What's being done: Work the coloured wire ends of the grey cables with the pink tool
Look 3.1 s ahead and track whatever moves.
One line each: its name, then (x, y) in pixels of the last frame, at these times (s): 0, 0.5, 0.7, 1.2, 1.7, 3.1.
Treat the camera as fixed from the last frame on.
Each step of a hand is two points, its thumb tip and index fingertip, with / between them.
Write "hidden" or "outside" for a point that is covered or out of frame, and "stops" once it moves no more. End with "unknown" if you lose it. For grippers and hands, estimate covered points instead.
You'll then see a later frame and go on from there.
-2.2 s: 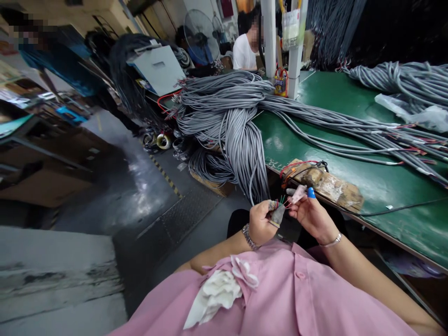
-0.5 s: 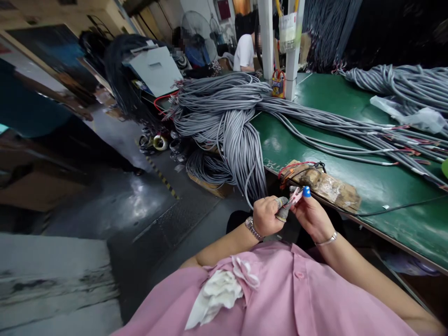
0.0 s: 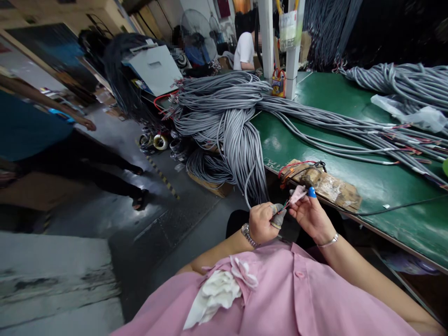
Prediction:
grey cable bunch with coloured wire ends: (277, 211) (261, 206) (261, 211) (263, 218) (263, 218) hidden
left hand: (281, 213)/(280, 212) (269, 207)/(269, 208) (273, 227)/(272, 210) (266, 210)/(269, 196) (267, 189)/(273, 188) (337, 145)/(324, 148)
right hand: (311, 189)/(298, 194) (292, 211)/(288, 212) (299, 214)/(296, 215) (307, 222)/(306, 221) (371, 207)/(357, 197) (371, 174)/(364, 168)

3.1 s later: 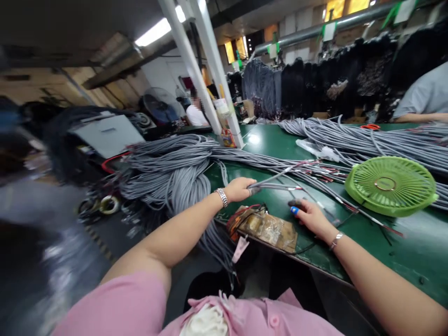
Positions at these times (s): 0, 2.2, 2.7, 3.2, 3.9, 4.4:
grey cable bunch with white labels and coloured wire ends: (308, 182) (154, 305) (204, 303) (217, 325) (211, 291) (213, 288)
left hand: (261, 192)/(255, 194) (152, 324)/outside (206, 330)/outside (220, 335)/(225, 323) (209, 322)/(220, 311) (223, 307)/(226, 299)

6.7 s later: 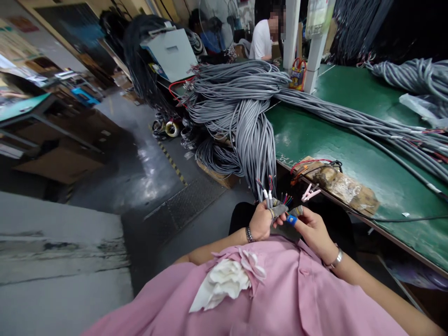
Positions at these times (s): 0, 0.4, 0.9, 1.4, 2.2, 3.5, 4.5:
grey cable bunch with white labels and coloured wire ends: (274, 204) (277, 209) (274, 207) (273, 206) (288, 201) stops
left hand: (286, 205)/(284, 211) (291, 213)/(284, 216) (287, 208)/(284, 214) (285, 207)/(279, 215) (302, 210)/(294, 212) (303, 208)/(293, 218) (302, 206)/(293, 214)
right hand: (289, 220)/(292, 221) (291, 210)/(292, 211) (291, 211)/(294, 215) (295, 224)/(294, 227) (321, 188)/(308, 190) stops

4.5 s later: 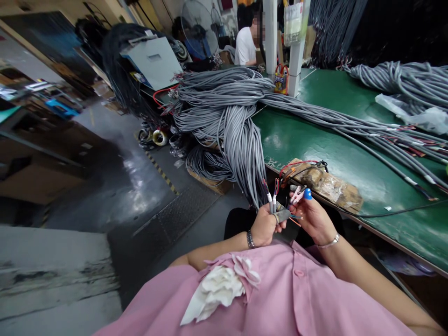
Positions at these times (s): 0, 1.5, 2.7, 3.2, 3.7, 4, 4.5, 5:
grey cable bunch with white labels and coloured wire ends: (276, 207) (268, 208) (273, 205) (266, 210) (275, 218) (277, 215) (275, 214) (265, 209)
left hand: (290, 210)/(283, 218) (284, 211)/(278, 219) (287, 206)/(282, 215) (281, 212)/(276, 219) (288, 225)/(282, 231) (291, 223)/(284, 235) (290, 221)/(287, 232) (278, 211)/(280, 221)
right hand: (305, 190)/(296, 192) (310, 189)/(297, 194) (308, 189)/(297, 194) (310, 193)/(292, 200) (283, 215)/(283, 219) (289, 213)/(287, 217) (286, 214)/(287, 217) (283, 210)/(284, 214)

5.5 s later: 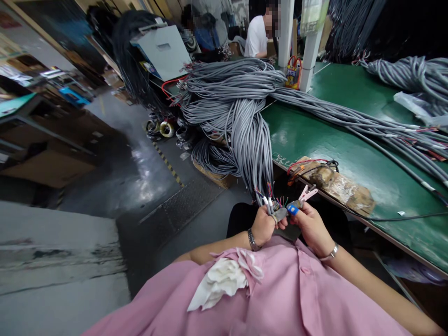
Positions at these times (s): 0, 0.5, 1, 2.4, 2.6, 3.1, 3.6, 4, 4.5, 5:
grey cable bunch with white labels and coloured wire ends: (273, 206) (282, 203) (285, 203) (283, 207) (278, 205) (284, 204) (278, 205) (280, 203) (278, 206) (287, 215)
left hand: (286, 209)/(286, 220) (301, 212)/(294, 219) (302, 211)/(297, 216) (301, 216)/(294, 223) (297, 212)/(292, 220) (302, 209)/(296, 218) (295, 209)/(292, 219) (297, 205)/(294, 215) (295, 209)/(292, 220) (304, 228)/(295, 236)
right hand: (290, 207)/(292, 210) (317, 191)/(304, 199) (317, 189)/(302, 196) (321, 190)/(307, 194) (316, 191)/(307, 196) (319, 187)/(306, 191) (317, 191)/(309, 195) (318, 189)/(304, 193) (325, 190)/(305, 195) (296, 215)/(296, 219)

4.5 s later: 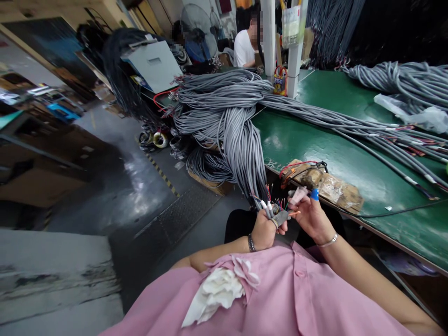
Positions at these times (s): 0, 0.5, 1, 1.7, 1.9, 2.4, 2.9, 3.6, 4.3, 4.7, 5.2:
grey cable bunch with white labels and coloured wire ends: (271, 210) (280, 218) (272, 213) (264, 210) (264, 211) (263, 208) (274, 203) (270, 210) (274, 207) (267, 208) (272, 210)
left hand: (286, 211)/(285, 222) (296, 229)/(289, 238) (287, 216)/(286, 229) (279, 212)/(280, 223) (280, 212)/(280, 223) (276, 208)/(278, 217) (292, 210)/(289, 218) (287, 216)/(284, 225) (290, 210)/(287, 220) (285, 211)/(283, 220) (289, 209)/(287, 218)
right hand: (315, 191)/(296, 197) (288, 218)/(289, 221) (288, 216)/(290, 218) (286, 211)/(287, 213) (285, 211)/(286, 212) (299, 205)/(294, 210) (309, 191)/(296, 199) (309, 189)/(295, 194) (306, 192)/(298, 194) (309, 190)/(297, 196) (306, 190)/(293, 196)

